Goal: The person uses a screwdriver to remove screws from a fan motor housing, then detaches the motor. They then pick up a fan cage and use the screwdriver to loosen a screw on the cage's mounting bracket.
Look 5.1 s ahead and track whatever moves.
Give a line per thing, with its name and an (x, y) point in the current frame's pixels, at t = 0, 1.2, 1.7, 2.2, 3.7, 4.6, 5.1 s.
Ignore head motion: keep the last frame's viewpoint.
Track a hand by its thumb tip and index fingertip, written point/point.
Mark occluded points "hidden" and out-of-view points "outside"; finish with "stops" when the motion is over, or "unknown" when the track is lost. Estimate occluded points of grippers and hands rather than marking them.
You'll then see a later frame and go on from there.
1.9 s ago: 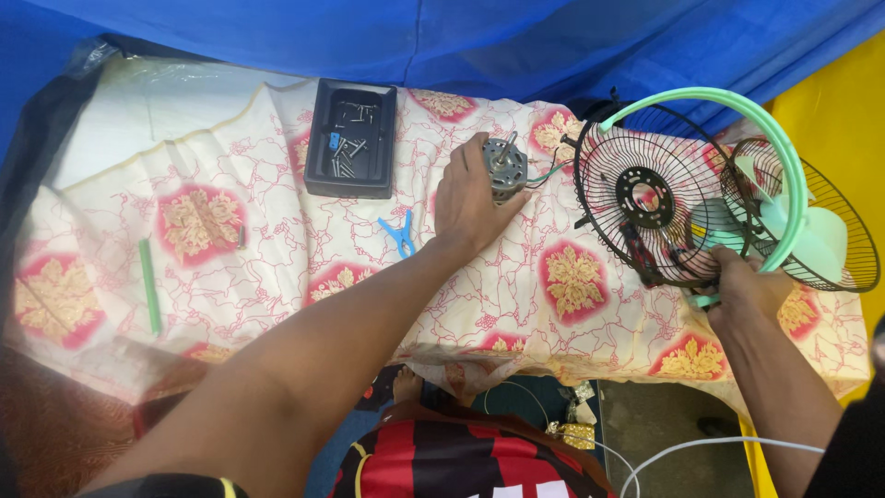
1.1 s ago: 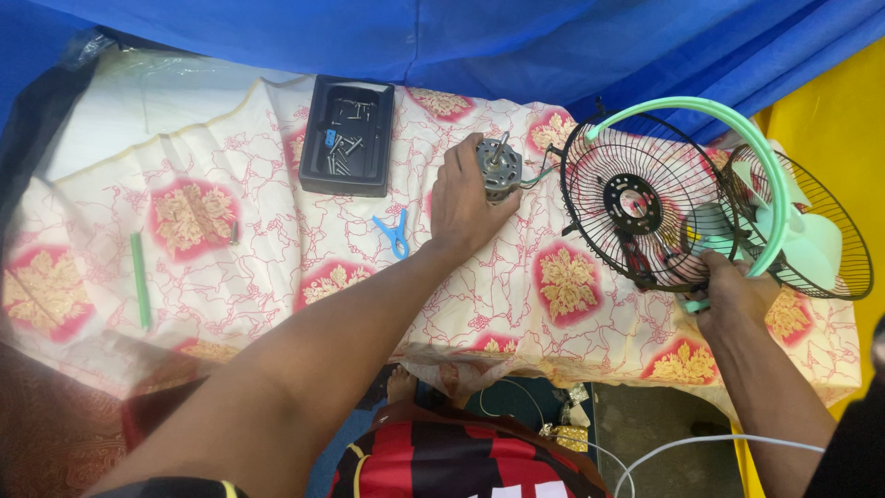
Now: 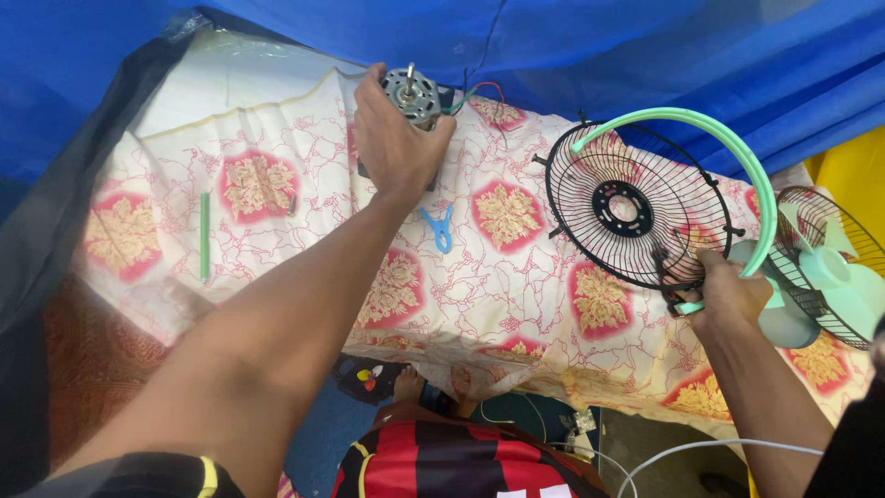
metal fan motor with wires: (411, 98) (323, 100) (328, 112) stops
black wire fan cage with center ring: (629, 206) (630, 214) (628, 220) (603, 219) (605, 212) (591, 212) (584, 214)
mint green curved bracket: (727, 133) (730, 146) (736, 170) (709, 179) (670, 79) (667, 100) (660, 111)
left hand: (443, 116)/(374, 63) (359, 101)/(286, 74) (523, 88)/(485, 39) (544, 155)/(519, 140) (537, 154)/(530, 143) (526, 145)/(514, 150) (538, 157)/(518, 153)
right hand: (703, 248)/(721, 258) (698, 260)/(723, 274) (689, 273)/(696, 282) (739, 271)/(709, 287) (728, 210)/(738, 179) (685, 263)/(700, 250) (704, 244)/(721, 237)

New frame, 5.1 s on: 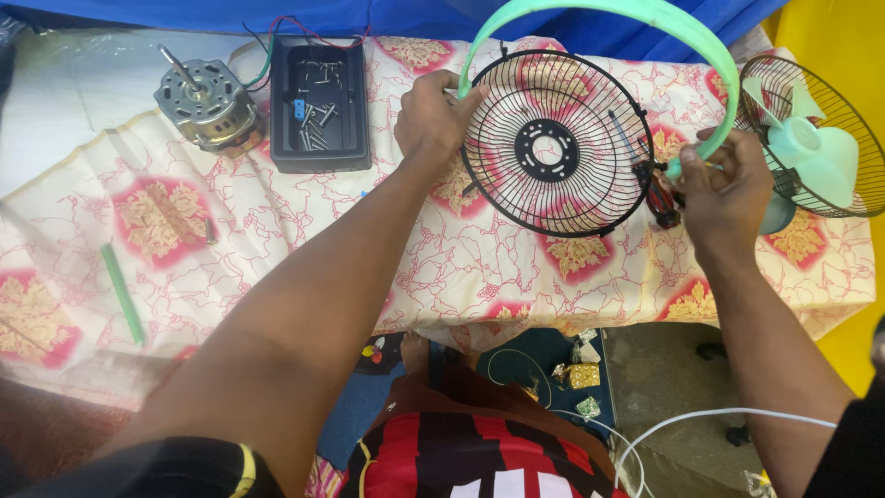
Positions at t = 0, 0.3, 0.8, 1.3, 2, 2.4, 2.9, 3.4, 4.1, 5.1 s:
black wire fan cage with center ring: (550, 147) (555, 145) (560, 146) (562, 148) (561, 144) (562, 145) (567, 146) (566, 153) (564, 158) (576, 129)
mint green curved bracket: (615, 4) outside outside outside outside (589, 39) (590, 41) (593, 47) (589, 56) (554, 25)
small yellow plastic clip: hidden hidden hidden hidden hidden hidden hidden (710, 164) (717, 159) (658, 92)
left hand: (486, 93)/(462, 92) (489, 95)/(471, 90) (484, 87)/(476, 98) (490, 85)/(471, 89) (486, 81)/(469, 82) (481, 82)/(462, 74) (478, 84)/(471, 94) (474, 96)/(459, 85) (469, 84)/(463, 114) (495, 125)/(484, 148)
right hand: (685, 151)/(701, 139) (681, 150)/(698, 132) (679, 147)/(689, 133) (678, 149)/(680, 149) (676, 146)/(675, 144) (671, 153)/(672, 149) (666, 159)/(677, 148) (713, 168)/(725, 165) (711, 167)/(730, 162) (654, 101)/(673, 94)

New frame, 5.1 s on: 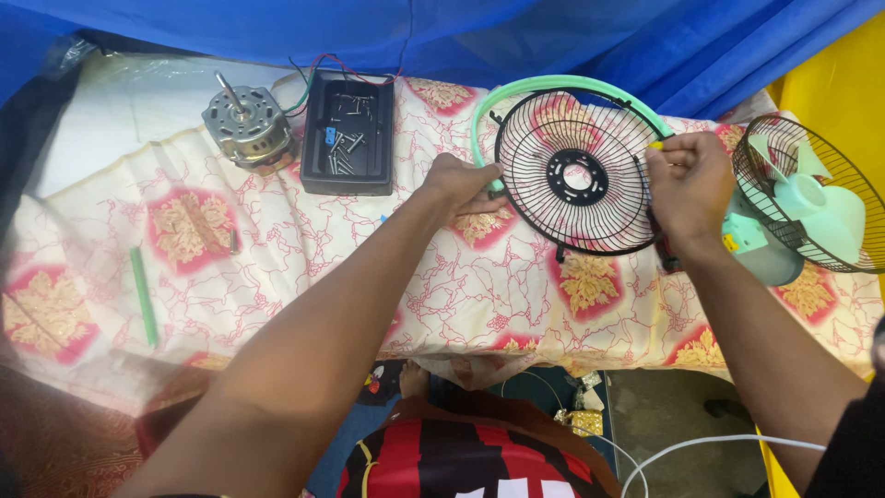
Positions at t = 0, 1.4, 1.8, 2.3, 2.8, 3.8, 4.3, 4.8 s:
black wire fan cage with center ring: (578, 174) (612, 166) (612, 167) (611, 167) (612, 167) (596, 158) (610, 141) (603, 138)
mint green curved bracket: (560, 82) (563, 79) (562, 78) (564, 81) (561, 78) (546, 69) (555, 42) (552, 36)
small yellow plastic clip: (655, 145) (555, 199) (555, 202) (550, 207) (553, 206) hidden hidden hidden
left hand: (502, 166)/(492, 186) (547, 175)/(537, 194) (548, 179)/(543, 200) (547, 186)/(540, 203) (551, 192)/(546, 208) (529, 197)/(525, 168) (561, 186)/(554, 204) (554, 187)/(547, 204)
right hand: (652, 153)/(670, 148) (552, 213)/(563, 196) (554, 211)/(564, 198) (555, 217)/(560, 197) (559, 216)/(563, 208) (461, 160)/(458, 148) (363, 126)/(364, 107) (364, 109)/(367, 103)

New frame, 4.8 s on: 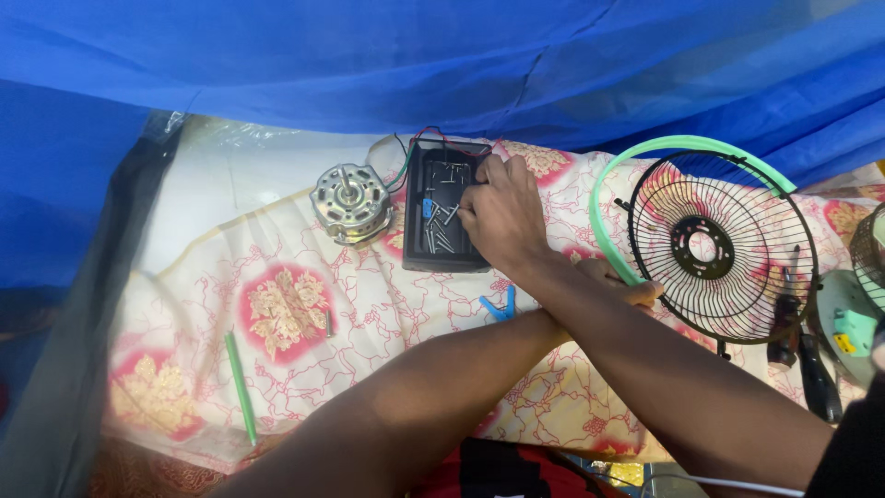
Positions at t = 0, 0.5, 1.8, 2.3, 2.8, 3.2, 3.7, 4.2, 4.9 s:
black wire fan cage with center ring: (709, 246) (693, 256) (698, 259) (703, 259) (704, 256) (710, 258) (707, 259) stops
mint green curved bracket: (653, 142) (647, 159) (649, 175) (655, 172) (656, 168) (647, 168) (646, 171) (638, 171) (640, 178)
left hand: (655, 291)/(644, 304) (629, 291)/(620, 275) (620, 269)/(619, 285) (630, 279)/(622, 288) (629, 276)/(622, 289) (628, 274)/(621, 286) (615, 262)/(617, 283) stops
right hand: (463, 213)/(466, 207) (576, 230)/(586, 222) (650, 307)/(659, 306) (652, 303)/(662, 300) (643, 300)/(655, 302) (645, 305)/(655, 300) (646, 310)/(658, 308) (644, 308)/(653, 306) (652, 305)/(655, 297)

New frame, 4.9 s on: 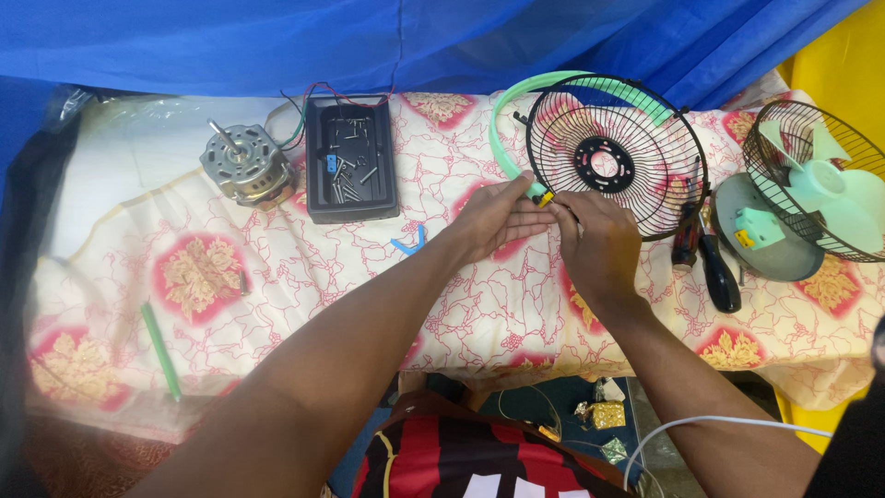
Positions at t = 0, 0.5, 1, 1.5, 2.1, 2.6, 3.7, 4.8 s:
left hand: (528, 174)/(542, 197) (536, 179)/(545, 201) (539, 181)/(544, 201) (540, 185)/(545, 206) (541, 179)/(547, 200) (549, 184)/(550, 199) (552, 187)/(551, 202) (556, 189)/(557, 200)

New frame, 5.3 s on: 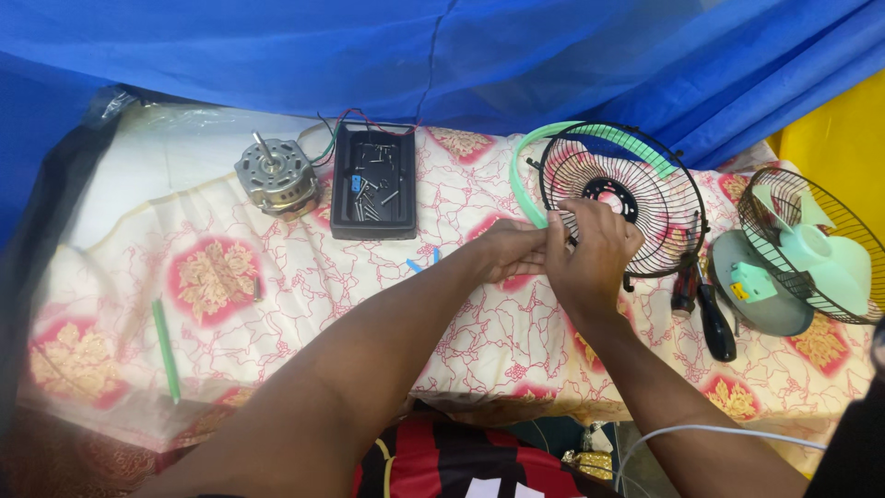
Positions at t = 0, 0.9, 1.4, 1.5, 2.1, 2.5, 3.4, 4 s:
black wire fan cage with center ring: (615, 201) (595, 186) (600, 192) (600, 194) (629, 201) (649, 219) (643, 218) (640, 217)
mint green curved bracket: (557, 129) (531, 111) (539, 113) (539, 116) (569, 119) (596, 143) (590, 142) (586, 142)
small yellow plastic clip: (560, 244) (549, 243) hidden hidden hidden (593, 260) (585, 255) (583, 254)
left hand: (558, 228)/(558, 243) (551, 243)/(560, 245) (560, 236)/(567, 255) (559, 237)/(564, 258) (561, 221)/(576, 236) (581, 226)/(594, 257) (573, 223)/(584, 256) (571, 220)/(584, 255)
right hand: (550, 217)/(560, 206) (348, 192)/(345, 183) (356, 198)/(355, 193) (359, 198)/(362, 194) (506, 173)/(511, 164) (620, 277)/(628, 277) (597, 270)/(603, 266) (593, 272)/(599, 266)

